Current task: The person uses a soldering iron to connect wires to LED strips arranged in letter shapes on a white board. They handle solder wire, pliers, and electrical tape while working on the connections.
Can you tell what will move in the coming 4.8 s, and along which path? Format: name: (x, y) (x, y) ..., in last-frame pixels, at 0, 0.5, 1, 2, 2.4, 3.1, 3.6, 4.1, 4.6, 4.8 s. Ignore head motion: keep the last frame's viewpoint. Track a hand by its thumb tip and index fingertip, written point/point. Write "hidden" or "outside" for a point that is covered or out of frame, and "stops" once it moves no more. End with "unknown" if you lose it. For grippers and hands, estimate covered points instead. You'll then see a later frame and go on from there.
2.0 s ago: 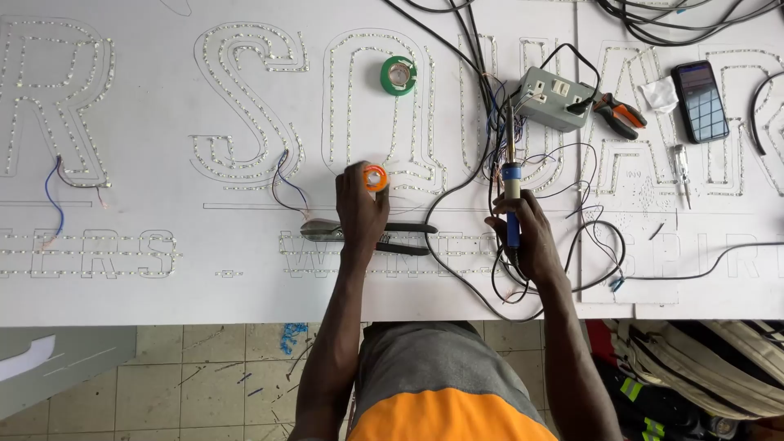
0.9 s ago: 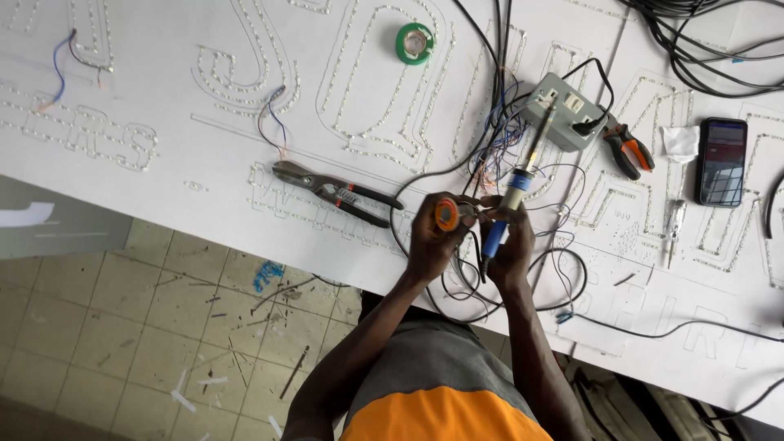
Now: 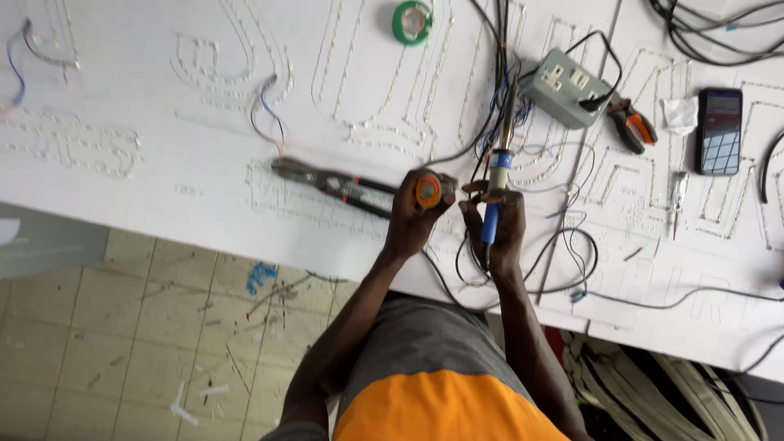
blue-handled soldering iron: (501, 164) (524, 133) (606, 132) (594, 159) (598, 191) (522, 156) (581, 137) (508, 146) (504, 149) (499, 144)
orange spool of solder wire: (429, 191) (444, 176) (443, 186) hidden hidden hidden hidden hidden (450, 197) (450, 197)
green tape roll: (413, 22) (413, 22) (413, 22) (485, 175) (537, 193) (532, 184) stops
left hand: (453, 194)/(443, 178) (466, 190)/(464, 154) (444, 229)/(452, 157) (490, 199)/(487, 188) (530, 212)/(535, 200) (479, 190)/(489, 179) (463, 182)/(479, 178) (456, 182)/(469, 181) (451, 191)/(460, 192) (459, 191)/(467, 187)
right hand: (461, 201)/(483, 198) (492, 158)/(504, 166) (552, 151)/(570, 165) (545, 182)/(563, 197) (539, 211)/(557, 232) (488, 178)/(501, 199) (530, 166)/(567, 184) (468, 185)/(492, 192) (467, 189)/(490, 195) (463, 184)/(480, 192)

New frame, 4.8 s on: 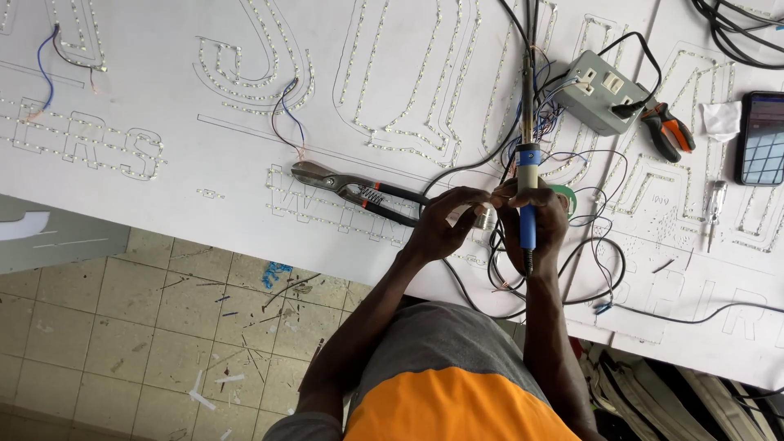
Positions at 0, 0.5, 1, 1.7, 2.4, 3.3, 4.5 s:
left hand: (484, 205)/(493, 200) (420, 170)/(416, 147) (358, 158)/(365, 139) (424, 185)/(434, 149) (420, 180)/(419, 141) (357, 149)/(350, 115) (352, 158)/(356, 139)
right hand: (488, 197)/(507, 207) (501, 196)/(514, 205) (509, 193)/(521, 201) (509, 196)/(521, 205) (498, 194)/(510, 201) (495, 196)/(505, 202) (492, 190)/(501, 198)

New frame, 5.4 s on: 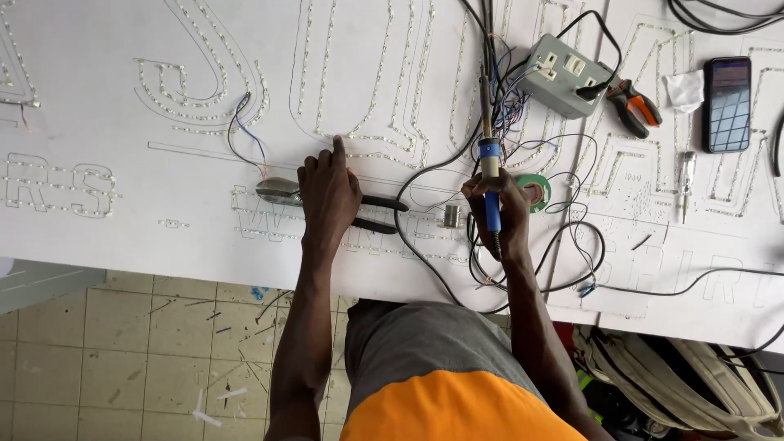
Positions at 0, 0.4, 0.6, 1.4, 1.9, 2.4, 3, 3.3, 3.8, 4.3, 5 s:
blue-handled soldering iron: (490, 152) (483, 154) (485, 156) (489, 156) (512, 155) (487, 156) (510, 150) (482, 139) (457, 159) (452, 167) (448, 163)
orange spool of solder wire: (452, 217) (452, 217) (452, 217) (452, 217) (452, 217) (415, 213) (451, 209) hidden hidden hidden hidden
left hand: (348, 173)/(339, 143) (348, 173)/(340, 141) (350, 169)/(340, 141) (456, 204)/(463, 191) (387, 181)/(391, 177) (327, 162)/(330, 173) (417, 188)/(418, 189) (460, 210)/(461, 208) (370, 178)/(375, 172) (372, 178)/(366, 142) (378, 176)/(369, 139)
right hand: (466, 187)/(477, 193) (464, 188)/(473, 195) (464, 189)/(474, 195) (462, 196)/(478, 201) (481, 201)/(510, 201) (470, 196)/(484, 199) (523, 193)/(516, 154) (468, 187)/(462, 161) (436, 193)/(434, 190) (432, 200)/(430, 197) (429, 195)/(427, 193)

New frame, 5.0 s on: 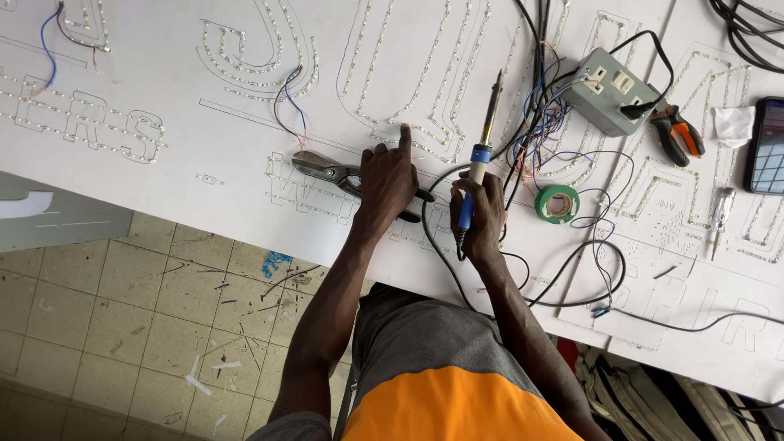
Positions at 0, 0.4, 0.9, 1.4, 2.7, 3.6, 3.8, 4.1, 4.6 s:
left hand: (408, 165)/(405, 128) (409, 167)/(405, 128) (409, 166)/(406, 127) (410, 167)/(406, 128) (405, 164)/(404, 129) (402, 164)/(404, 129) (395, 160)/(400, 126) (381, 154)/(383, 124) (346, 137)/(347, 132)

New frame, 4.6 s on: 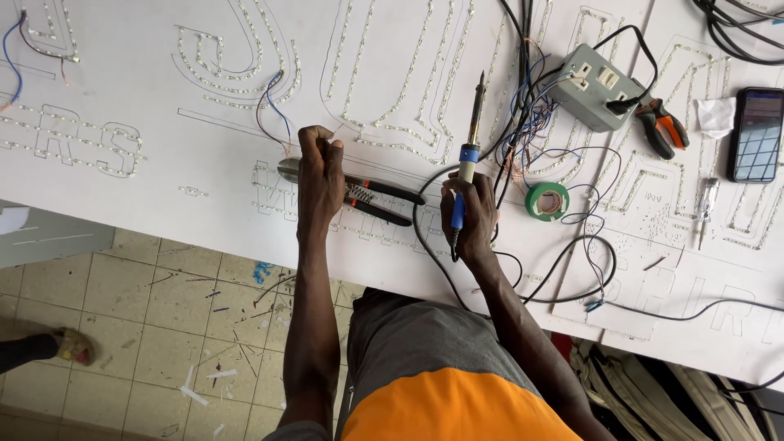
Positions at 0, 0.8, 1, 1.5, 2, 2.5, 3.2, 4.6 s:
blue-handled soldering iron: (469, 157) (466, 149) (457, 161) (454, 161) (451, 155) (448, 145) stops
left hand: (333, 144)/(333, 138) (340, 141)/(340, 141) (361, 135)/(363, 134) (365, 125)/(372, 127) (363, 123)/(366, 125) (367, 131)/(367, 134) stops
right hand: (448, 188)/(445, 186) (468, 191)/(475, 148) (473, 187)/(472, 155) (466, 179)/(470, 165) (466, 164)/(466, 155) (472, 146)/(466, 144) (467, 147)/(461, 145) (465, 149)/(460, 145)

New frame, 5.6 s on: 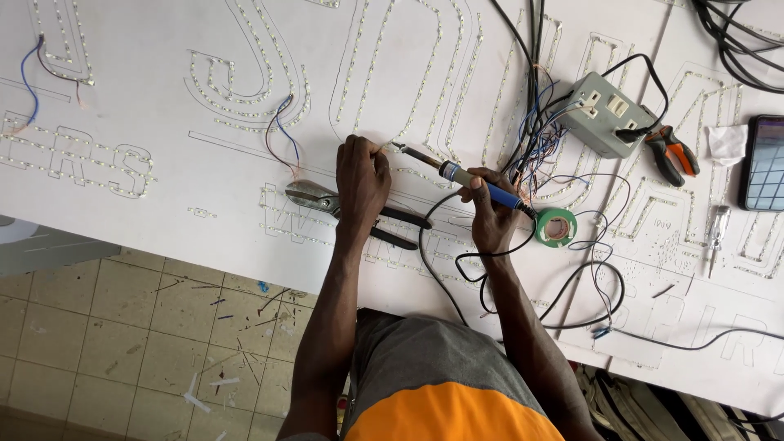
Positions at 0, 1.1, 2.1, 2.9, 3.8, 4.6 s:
blue-handled soldering iron: (453, 173) (457, 132) (456, 133) (454, 132) (529, 106) (448, 190)
left hand: (375, 154)/(377, 159) (374, 151)/(374, 156) (376, 152)/(376, 155) (379, 151)/(376, 155) (370, 147)/(370, 152) (435, 221)/(437, 217)
right hand: (475, 175)/(469, 170) (494, 106)/(475, 124) (491, 106)/(473, 123) (490, 107)/(472, 124) (578, 114)/(552, 119) (448, 223)/(441, 221)

